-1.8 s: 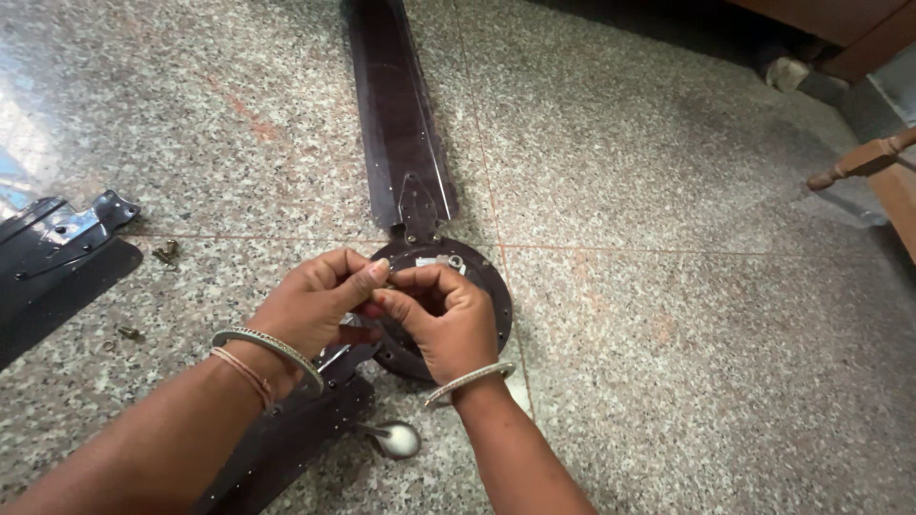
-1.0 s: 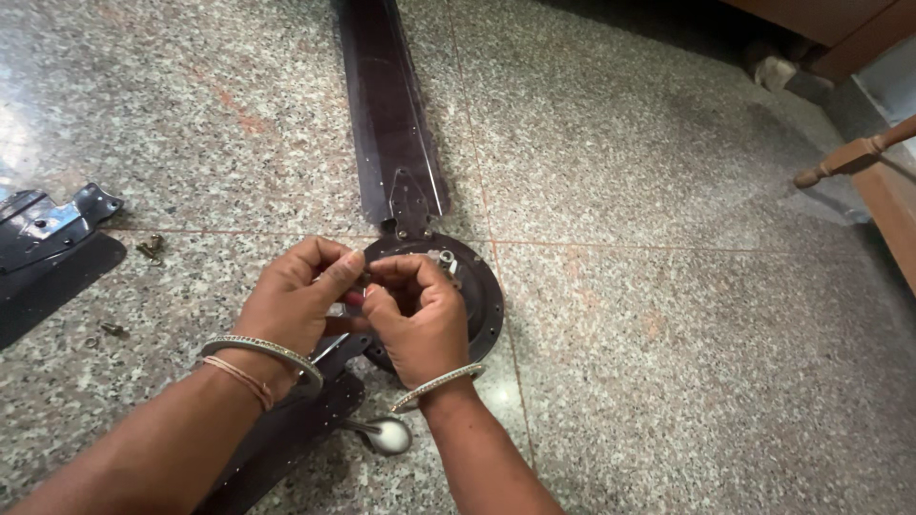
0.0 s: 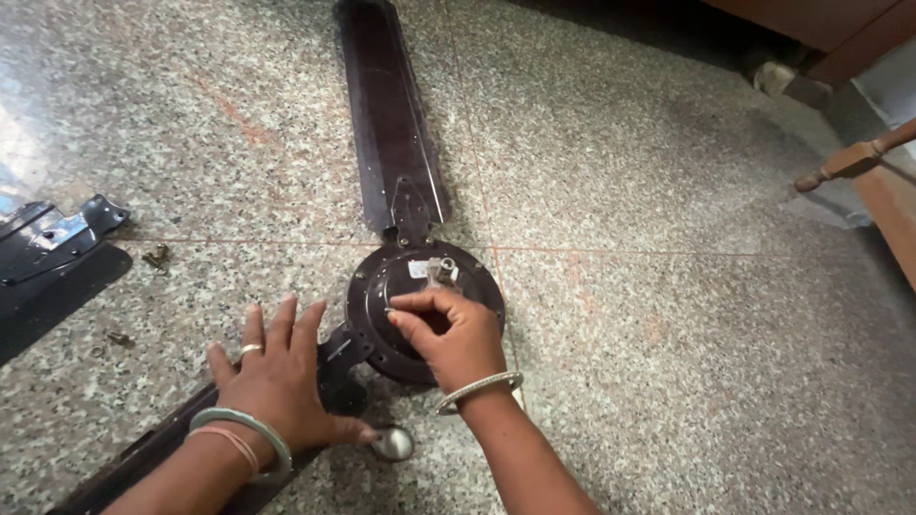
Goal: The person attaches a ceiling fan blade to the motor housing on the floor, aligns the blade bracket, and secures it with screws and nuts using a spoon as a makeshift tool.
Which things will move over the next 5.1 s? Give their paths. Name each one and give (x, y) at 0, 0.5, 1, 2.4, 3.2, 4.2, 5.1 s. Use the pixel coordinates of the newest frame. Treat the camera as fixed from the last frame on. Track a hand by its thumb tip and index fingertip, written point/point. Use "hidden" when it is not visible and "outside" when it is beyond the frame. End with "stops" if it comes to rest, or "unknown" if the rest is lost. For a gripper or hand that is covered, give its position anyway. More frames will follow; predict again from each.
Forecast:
small metal screw: (389, 310) (385, 323) (376, 336) (381, 341) (381, 346) (375, 346) (382, 353)
left hand: (364, 444)/(310, 307) (334, 449)/(322, 324) (333, 462)/(334, 331) (331, 459)/(353, 345) (330, 467)/(349, 352) (323, 455)/(351, 340) (321, 466)/(353, 351)
right hand: (394, 316)/(396, 303) (390, 332)/(392, 317) (381, 342)/(383, 329) (387, 348)/(389, 335) (387, 351)/(388, 338) (382, 352)/(384, 339) (388, 359)/(391, 347)

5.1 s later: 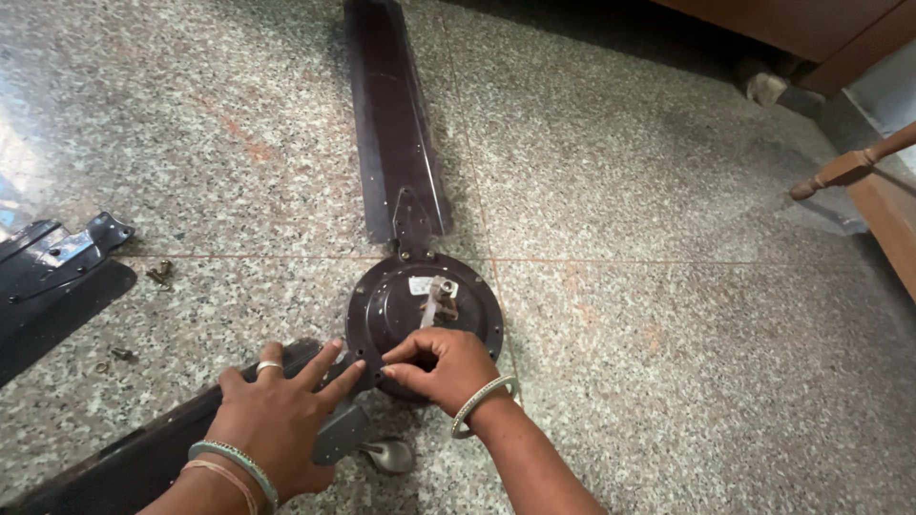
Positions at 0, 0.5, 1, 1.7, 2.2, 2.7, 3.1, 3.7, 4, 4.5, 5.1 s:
dark fan blade with bracket: (175, 458) (174, 464) (178, 467) (196, 467) (201, 467) (213, 474) (195, 468) (184, 472) stops
left hand: (325, 483)/(355, 367) (330, 489)/(354, 367) (331, 489)/(356, 368) (340, 498)/(363, 374) (348, 494)/(364, 371) (349, 502)/(367, 379) (342, 492)/(358, 372) (332, 496)/(355, 374) stops

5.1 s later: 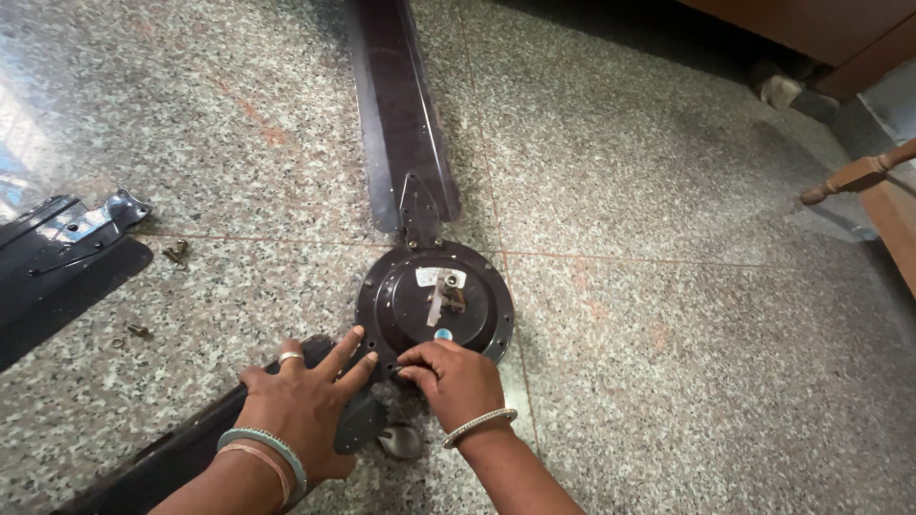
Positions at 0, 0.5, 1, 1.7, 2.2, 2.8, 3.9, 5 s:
right hand: (403, 370)/(406, 360) (393, 372)/(399, 363) (394, 366)/(400, 370) (385, 370)/(400, 364) (395, 376)/(406, 374) (407, 363)/(405, 366) (391, 369)/(408, 360) (391, 377)/(410, 364)

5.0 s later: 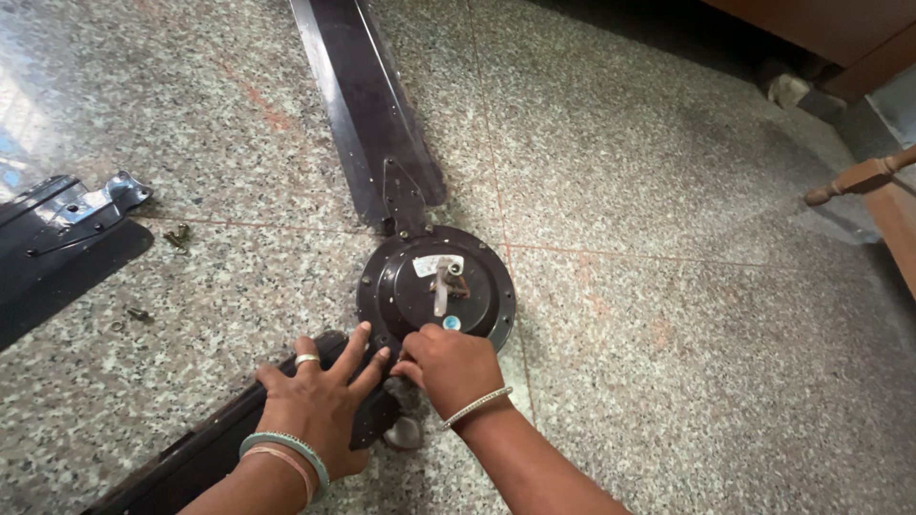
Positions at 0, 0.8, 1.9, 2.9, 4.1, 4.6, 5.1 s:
right hand: (395, 371)/(415, 358) (416, 358)/(413, 362) (393, 358)/(398, 356) (406, 365)/(398, 356) (396, 367)/(411, 357) stops

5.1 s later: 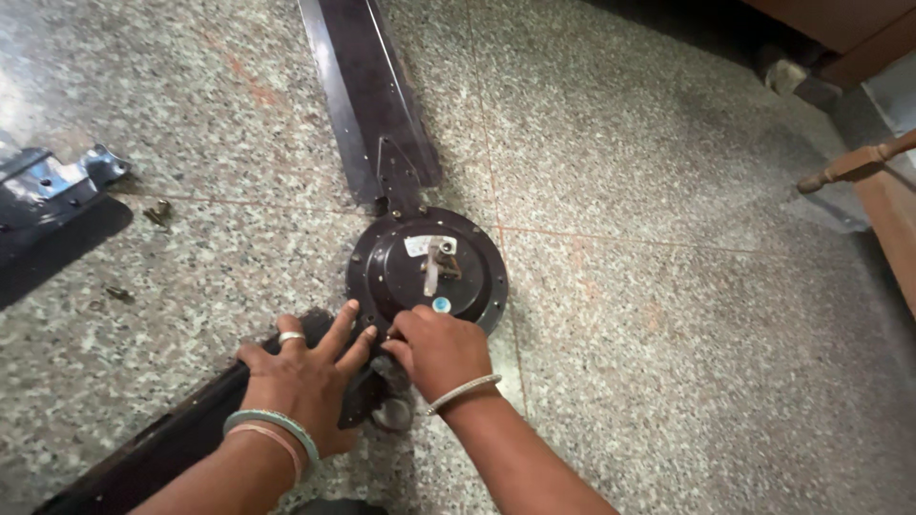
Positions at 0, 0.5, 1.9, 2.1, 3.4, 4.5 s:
right hand: (387, 347)/(400, 337) (387, 347)/(401, 335) (389, 352)/(394, 331) (384, 350)/(401, 336) (386, 347)/(394, 337) (405, 393)/(422, 386)

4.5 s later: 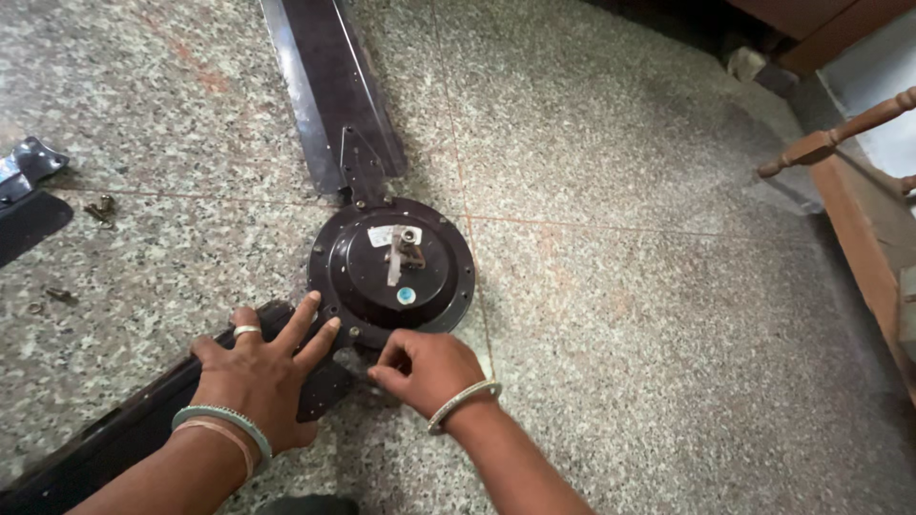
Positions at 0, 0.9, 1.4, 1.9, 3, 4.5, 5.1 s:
steel spoon: (364, 405) (363, 404) (359, 406) (341, 406) (384, 280) (367, 283) (357, 291)
dark fan blade with bracket: (143, 432) (154, 424) (151, 406) (151, 397) (155, 389) stops
left hand: (313, 446)/(331, 327) (311, 440)/(337, 321) (316, 413)/(338, 299) (309, 410)/(335, 297) (312, 408)/(333, 296) stops
right hand: (376, 380)/(394, 373) (370, 373)/(393, 375) (369, 327)/(391, 352) (367, 418)/(389, 352) (397, 253)/(411, 252) (375, 243)/(353, 230) (350, 252)/(334, 272)

